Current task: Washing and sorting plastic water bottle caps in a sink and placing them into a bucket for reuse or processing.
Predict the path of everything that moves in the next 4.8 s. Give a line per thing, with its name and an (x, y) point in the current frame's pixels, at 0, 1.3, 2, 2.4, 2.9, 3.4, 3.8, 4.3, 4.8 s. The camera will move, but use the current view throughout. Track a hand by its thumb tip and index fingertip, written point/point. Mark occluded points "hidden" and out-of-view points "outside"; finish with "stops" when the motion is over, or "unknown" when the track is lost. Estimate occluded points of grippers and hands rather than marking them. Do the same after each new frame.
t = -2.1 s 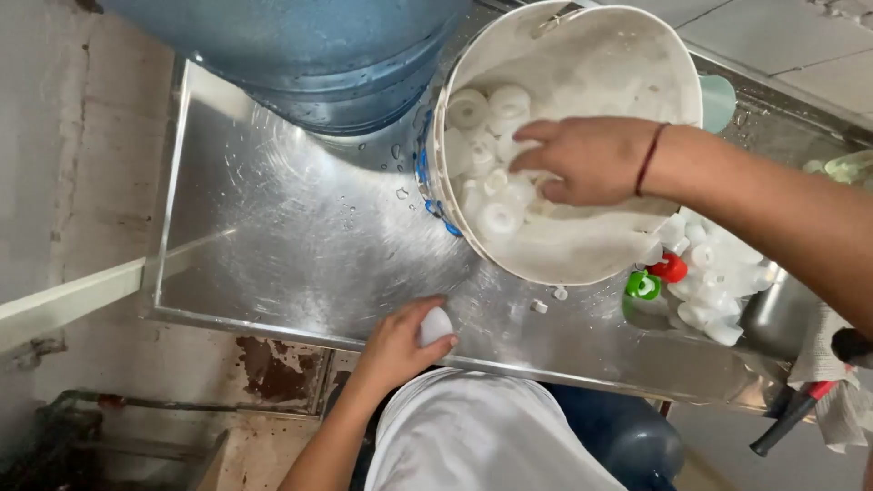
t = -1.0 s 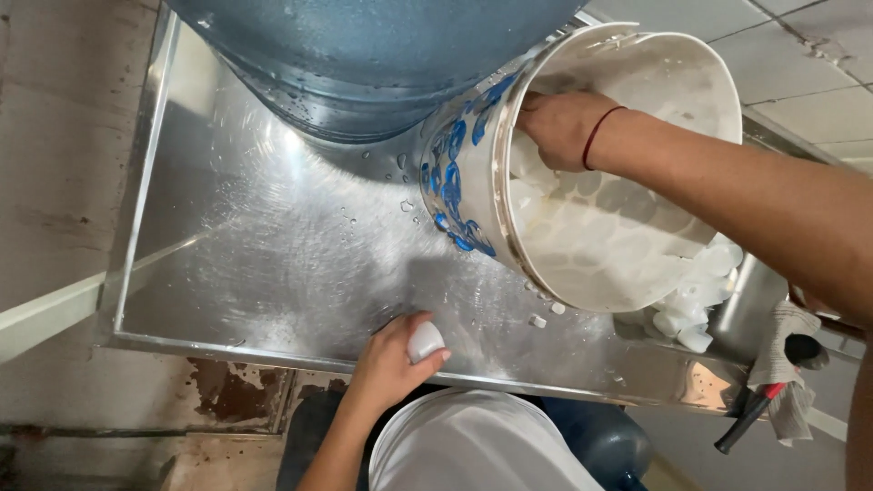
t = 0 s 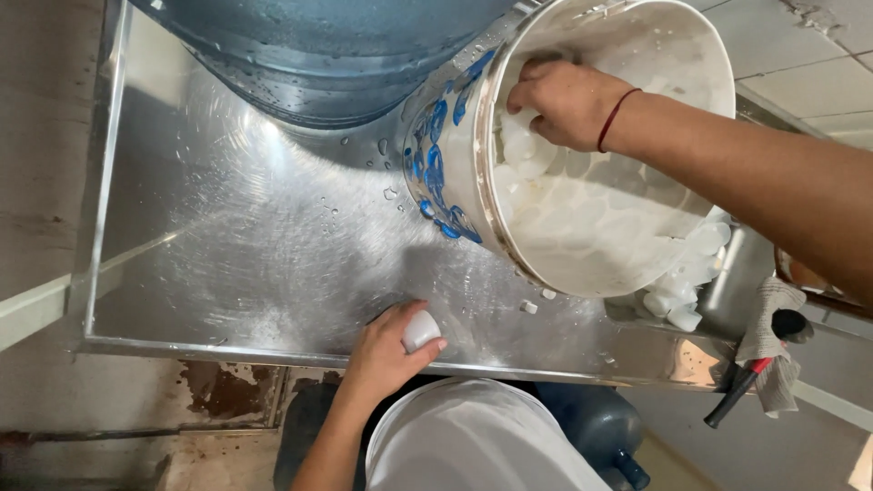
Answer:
white bucket with blue pattern: (580, 147) (574, 151) (404, 119) stops
white plastic bottle cap: (420, 330) (420, 339) (499, 364) (573, 377) (646, 380) (667, 379) (671, 375) (673, 377) (679, 380)
left hand: (442, 343)/(425, 304) (439, 353)/(423, 313) (513, 386)/(506, 343) (584, 398)/(576, 357) (656, 399)/(643, 360) (673, 398)/(666, 361) (678, 393)/(669, 358) (682, 394)/(670, 359) (687, 399)/(676, 364)
right hand: (537, 127)/(514, 109) (544, 105)/(534, 115) (820, 364)/(811, 359) (856, 431)/(843, 429) (847, 454)/(850, 445) outside outside outside outside

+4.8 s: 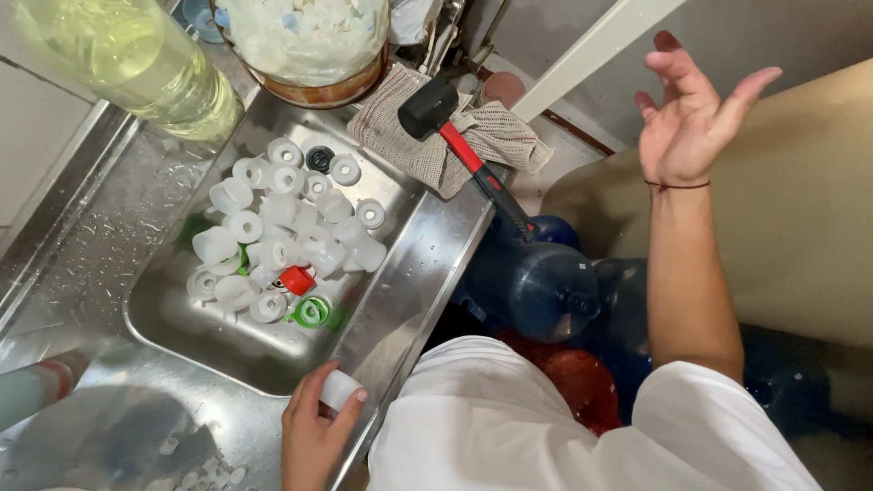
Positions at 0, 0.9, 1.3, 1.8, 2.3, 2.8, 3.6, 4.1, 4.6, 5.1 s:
white plastic bottle cap: (341, 390) (338, 390) (336, 383) (340, 383) (343, 370) (306, 388) (271, 479) outside outside outside
left hand: (360, 395)/(339, 364) (358, 394)/(336, 364) (356, 392)/(335, 367) (357, 390)/(337, 365) (353, 380)/(329, 346) (306, 386)/(296, 360) (274, 463)/(271, 479) outside outside outside
right hand: (773, 85)/(650, 62) (788, 110)/(688, 46) (588, 154)/(606, 108) (434, 183)/(446, 160) (422, 316)/(405, 287) (485, 320)/(485, 319) (272, 375)/(263, 373) (183, 466)/(172, 465) outside outside

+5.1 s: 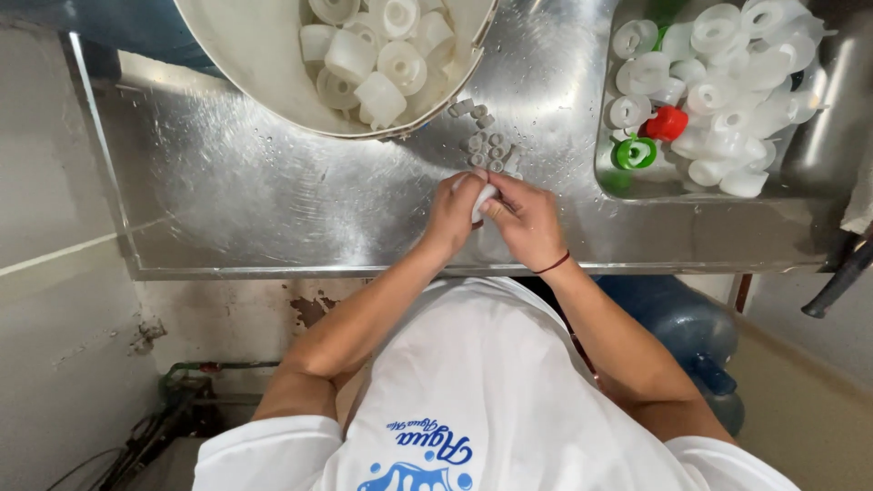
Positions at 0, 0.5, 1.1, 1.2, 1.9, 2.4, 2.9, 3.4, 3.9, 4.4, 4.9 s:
white plastic bottle cap: (483, 200) (435, 141) hidden hidden hidden hidden hidden hidden hidden hidden hidden
white plastic bottle cap: (629, 112) (629, 112) (629, 112) (634, 110) (454, 242) (477, 204) (508, 204) (495, 204) outside hidden hidden
white plastic bottle cap: hidden hidden hidden hidden hidden hidden hidden hidden hidden (725, 92) (501, 215)
left hand: (483, 175)/(495, 186) (475, 158)/(405, 132) (653, 218)/(654, 201) (650, 225)/(643, 212) (471, 231)/(454, 221) (463, 166)/(487, 189) (508, 177)/(510, 200) (485, 185)/(501, 206) (415, 69)/(305, 68) (653, 229)/(648, 202) (527, 215)/(503, 216)
right hand: (481, 202)/(482, 175) (552, 189)/(551, 165) (615, 144)/(610, 136) (623, 138)/(622, 128) (464, 145)/(478, 130) (504, 221)/(491, 202) (506, 222)/(542, 189) (486, 211)/(493, 177) (620, 185)/(615, 170) (714, 102)/(715, 104) (517, 155)/(515, 146)

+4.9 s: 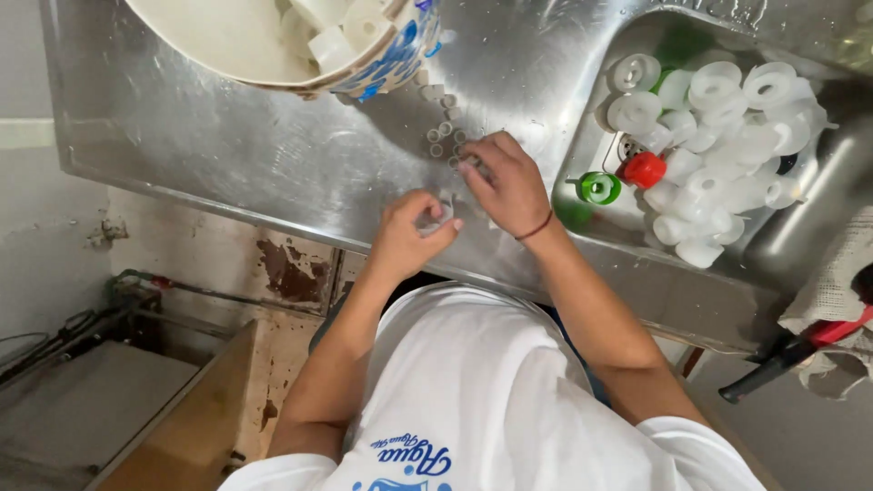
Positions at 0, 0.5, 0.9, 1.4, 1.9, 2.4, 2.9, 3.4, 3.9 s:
white plastic bottle cap: (435, 218) (388, 180) (426, 182) (414, 196) (429, 212) (452, 232) hidden hidden hidden
small white cap plug: hidden (428, 181) (433, 196) (414, 209) hidden hidden hidden hidden hidden
left hand: (460, 226)/(437, 220) (380, 152)/(388, 163) (418, 154)/(421, 166) (416, 161)/(418, 188) (430, 185)/(432, 208) (462, 236)/(454, 234) (364, 79)/(319, 23) (514, 266)/(512, 243) (420, 262)/(392, 212)
right hand: (464, 163)/(465, 154) (430, 193)/(433, 180) (429, 205)/(441, 189) (407, 210)/(426, 202) (418, 231)/(443, 180) (440, 247)/(463, 189) (641, 217)/(646, 202) (678, 178)/(700, 157) (457, 142)/(441, 169)

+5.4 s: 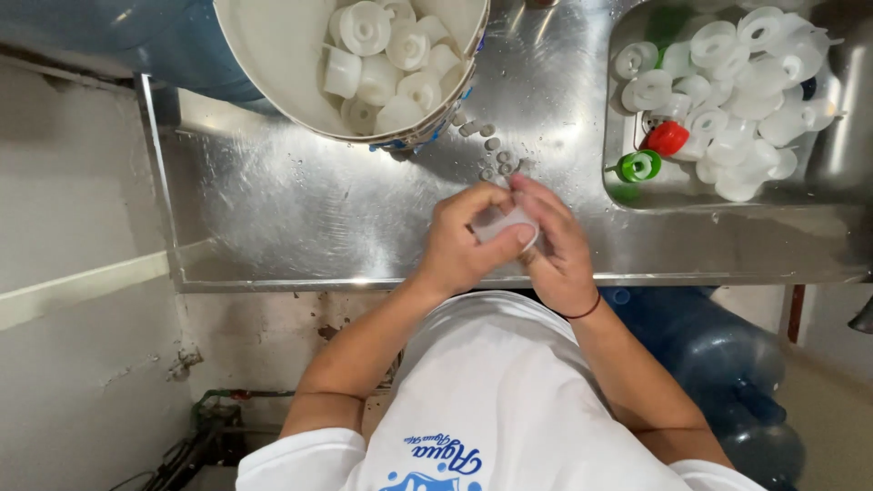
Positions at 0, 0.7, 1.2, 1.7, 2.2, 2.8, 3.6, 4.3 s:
white plastic bottle cap: (737, 183) (737, 183) (698, 169) (515, 244) (490, 207) (513, 216) hidden hidden
left hand: (533, 230)/(511, 216) (550, 185)/(513, 170) (684, 234)/(666, 185) (535, 239)/(516, 224) (475, 177)/(497, 198) (514, 198)/(527, 219) (523, 158)/(463, 115) (714, 222)/(710, 203)
right hand: (506, 234)/(515, 192) (683, 200)/(685, 186) (720, 176)/(716, 171) (497, 137)/(524, 132) (497, 225)/(507, 211) (509, 222)/(506, 196) (677, 209)/(680, 194) (726, 158)/(735, 126)

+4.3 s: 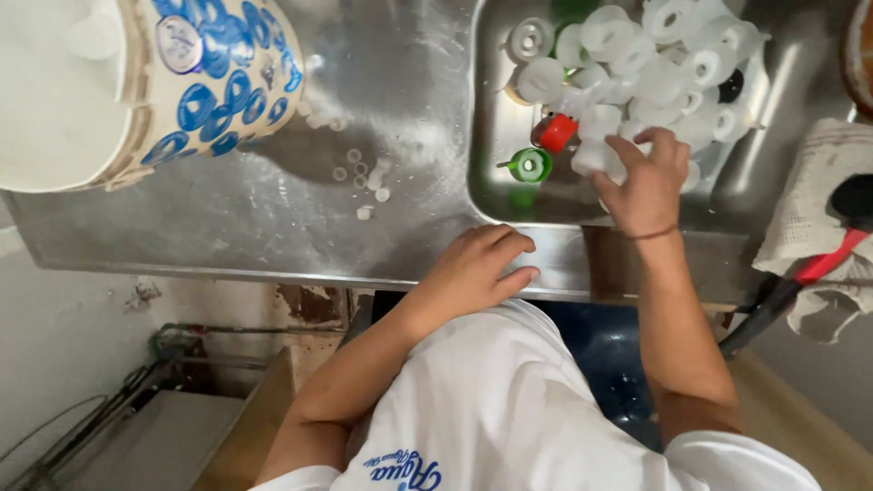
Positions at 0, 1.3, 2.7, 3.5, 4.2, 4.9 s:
white plastic bottle cap: (600, 161) (299, 216) hidden hidden hidden hidden
white plastic bottle cap: hidden (430, 191) (582, 146) (281, 236) (301, 211) (323, 235)
left hand: (530, 269)/(532, 246) (281, 184)/(316, 203) (476, 280)/(477, 264) (316, 238)/(287, 221) (311, 182)/(323, 208) (333, 206)/(351, 229)
right hand: (600, 177)/(611, 143) (287, 233)/(309, 211) (592, 153)/(602, 135) (384, 165)/(365, 149) (310, 233)/(316, 231) (333, 238)/(316, 212)

